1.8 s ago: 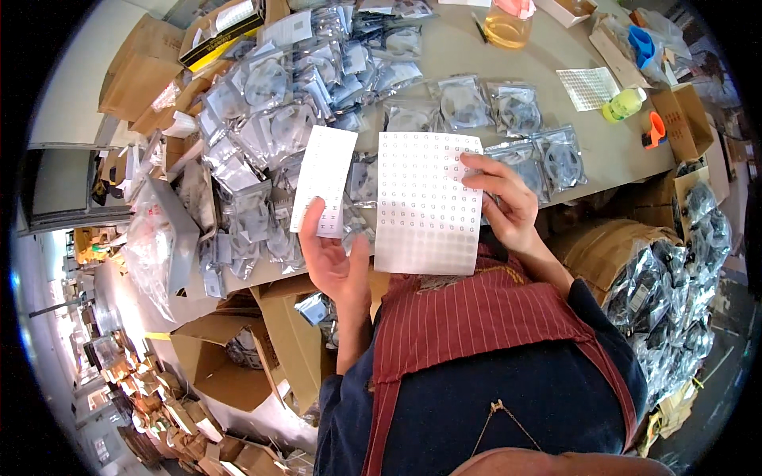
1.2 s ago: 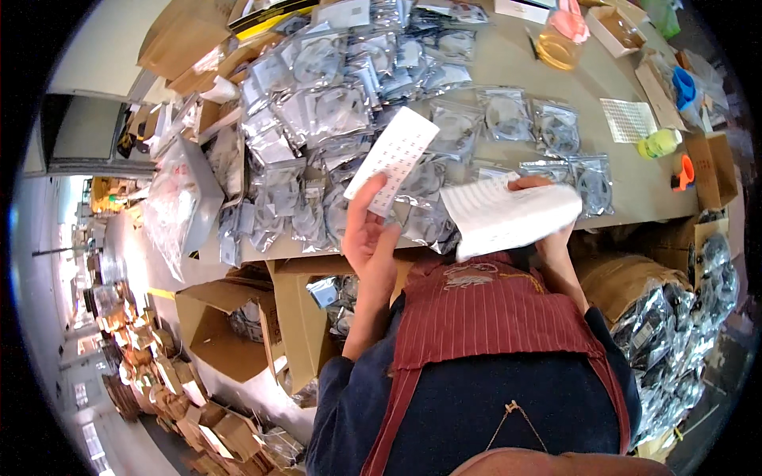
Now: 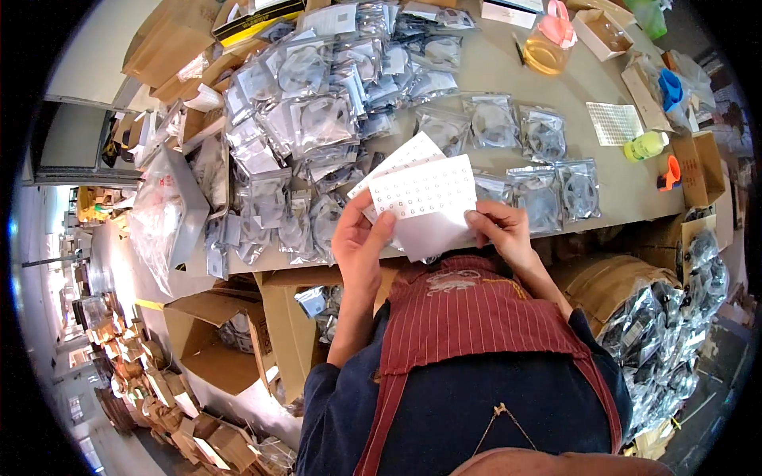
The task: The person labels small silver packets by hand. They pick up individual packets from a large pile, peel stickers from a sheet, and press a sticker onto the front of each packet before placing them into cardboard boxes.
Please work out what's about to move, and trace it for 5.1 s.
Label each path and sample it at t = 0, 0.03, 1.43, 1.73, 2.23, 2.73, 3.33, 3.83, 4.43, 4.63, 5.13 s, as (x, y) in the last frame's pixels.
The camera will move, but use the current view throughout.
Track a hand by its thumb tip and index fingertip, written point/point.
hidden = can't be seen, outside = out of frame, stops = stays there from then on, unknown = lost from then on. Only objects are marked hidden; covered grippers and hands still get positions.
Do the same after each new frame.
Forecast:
narrow white sticker sheet: (402, 158) (403, 159) (429, 191) (441, 198) (431, 223) (431, 222) (444, 200) (443, 199) (439, 204) (437, 212) (457, 208)
large white sticker sheet: (425, 205) (425, 206) (446, 238) (457, 241) (471, 257) (476, 265) (445, 241) (448, 232) (448, 236) (447, 247) (463, 256)
left hand: (392, 218)/(376, 189) (391, 217)/(377, 190) (408, 236)/(403, 229) (417, 239)/(414, 232) (439, 250)/(437, 241) (444, 254)/(442, 244) (416, 233)/(412, 225) (415, 229)/(411, 222) (416, 237)/(411, 229) (415, 244)/(410, 236) (426, 240)/(426, 228)
right hand: (473, 215)/(466, 214) (472, 216)/(466, 216) (489, 200)/(479, 214) (496, 187)/(498, 179) (453, 222)/(434, 207) (454, 229)/(444, 217) (563, 170)/(564, 167) (588, 190)/(590, 188) (555, 134)/(555, 127) (548, 129)/(556, 125) (487, 234)/(457, 215)

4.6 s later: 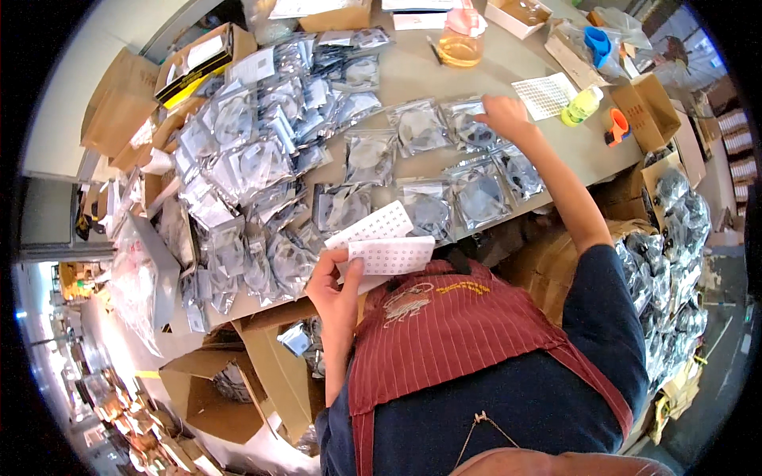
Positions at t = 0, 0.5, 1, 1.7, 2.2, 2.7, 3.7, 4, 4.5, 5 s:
narrow white sticker sheet: (373, 226) (383, 217) (391, 228) (386, 230) (384, 220) (388, 225) (387, 217) (382, 216) (377, 220) (328, 226)
large white sticker sheet: (391, 257) (402, 261) (396, 270) (399, 284) (401, 257) (398, 261) (394, 245) (394, 246) (391, 248) (335, 269)
left hand: (358, 261)/(352, 254) (362, 254)/(360, 243) (354, 250)/(349, 238) (364, 260)/(361, 248) (357, 254)/(352, 242) (356, 254)/(351, 243) (361, 246)/(357, 236) (360, 245)/(358, 235) (362, 243)/(359, 232) (301, 259)/(293, 249)
right hand: (475, 120)/(483, 112) (421, 235)/(380, 223) (407, 217)/(384, 202) (429, 233)/(395, 239) (399, 228)/(390, 200) (408, 235)/(394, 206) (416, 216)/(406, 191) (415, 211)/(401, 188) (411, 212)/(403, 201) (406, 133)/(403, 129)

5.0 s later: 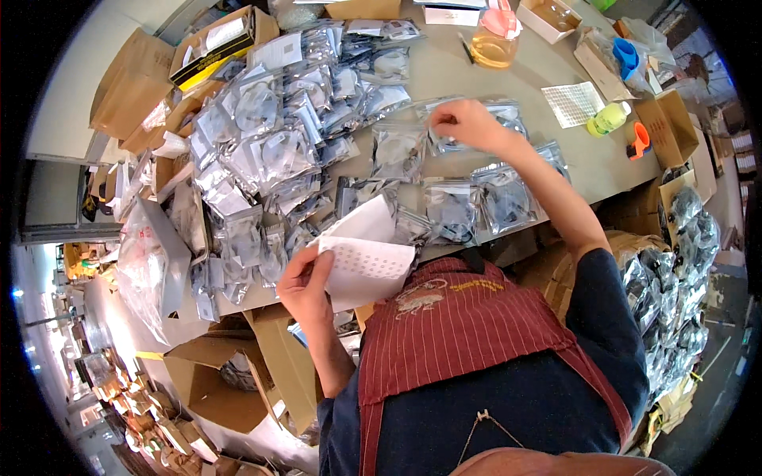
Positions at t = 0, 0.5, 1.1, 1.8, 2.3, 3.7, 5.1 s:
narrow white sticker sheet: (360, 223) (286, 269) (264, 273) (304, 250) (364, 249) (374, 246) (326, 274)
large white sticker sheet: (364, 268) (305, 307) (293, 313) (323, 295) (375, 303) (370, 298) (330, 309)
left hand: (329, 255)/(321, 245) (264, 312)/(259, 308) (242, 322)/(242, 317) (272, 293)/(266, 285) (335, 286)/(328, 275) (331, 275)/(328, 263) (301, 299)/(298, 288)
right hand: (441, 132)/(438, 127) (428, 131)/(425, 123) (413, 139)/(418, 125) (517, 198)/(507, 184) (474, 191)/(472, 178) (412, 223)/(406, 214) (380, 193)/(363, 192)

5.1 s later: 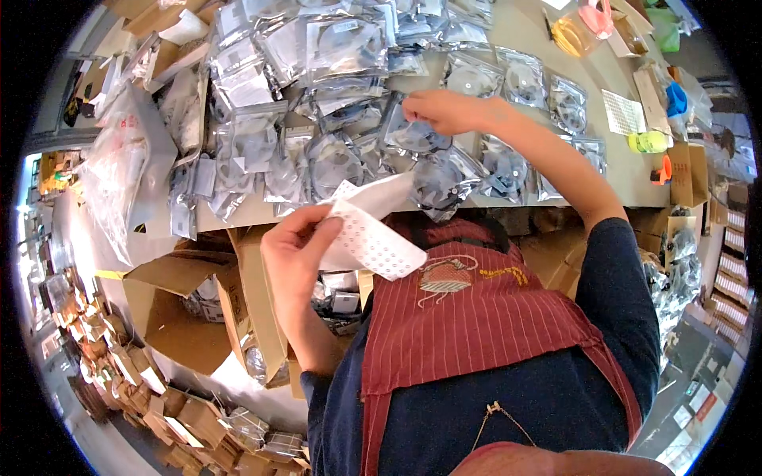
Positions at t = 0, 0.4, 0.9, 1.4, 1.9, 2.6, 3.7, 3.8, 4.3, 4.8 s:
narrow white sticker sheet: (375, 196) (384, 194) (355, 195) (347, 200) (354, 213) (238, 252) (253, 233) (250, 229) (268, 218) (321, 197)
large white sticker sheet: (371, 242) (395, 246) (403, 244) (406, 250) (362, 264) (266, 292) (274, 276) (273, 273) (296, 269) (346, 256)
left hand: (335, 223)/(331, 209) (363, 225)/(360, 214) (376, 222)/(369, 207) (378, 228)/(375, 213) (321, 251)/(314, 241) (233, 302)/(230, 295) (239, 282)/(237, 277) (237, 279)/(235, 274) (258, 266)/(250, 258) (304, 256)/(296, 243)
right hand: (434, 124)/(416, 118) (426, 113)/(414, 96) (387, 195)/(369, 186) (389, 202)/(376, 195) (363, 156)/(360, 148) (411, 191)/(409, 185) (369, 178)/(361, 173) (370, 168)/(363, 162) (383, 160)/(393, 147) (356, 194)/(327, 161)

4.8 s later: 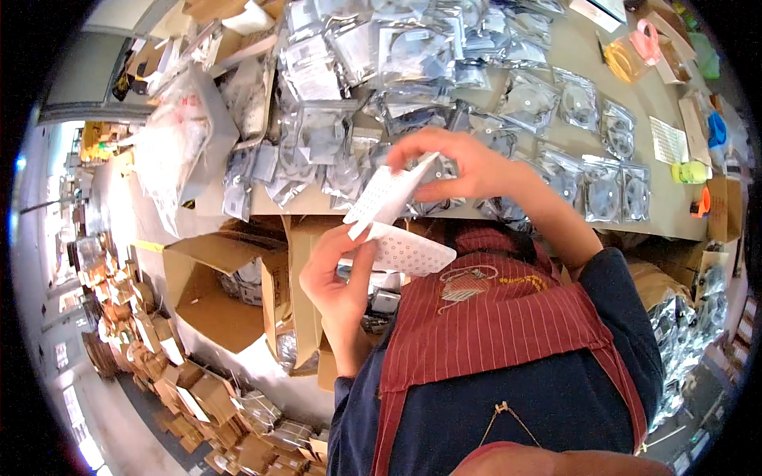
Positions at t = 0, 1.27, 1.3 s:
narrow white sticker sheet: (391, 192) (548, 110) (550, 110)
large white sticker sheet: (407, 250) (556, 181) (558, 182)
left hand: (367, 245)/(361, 232) (531, 165)/(520, 142) (533, 167)/(522, 144)
right hand: (423, 193)/(400, 159) (564, 200)/(579, 153) (567, 201)/(579, 153)

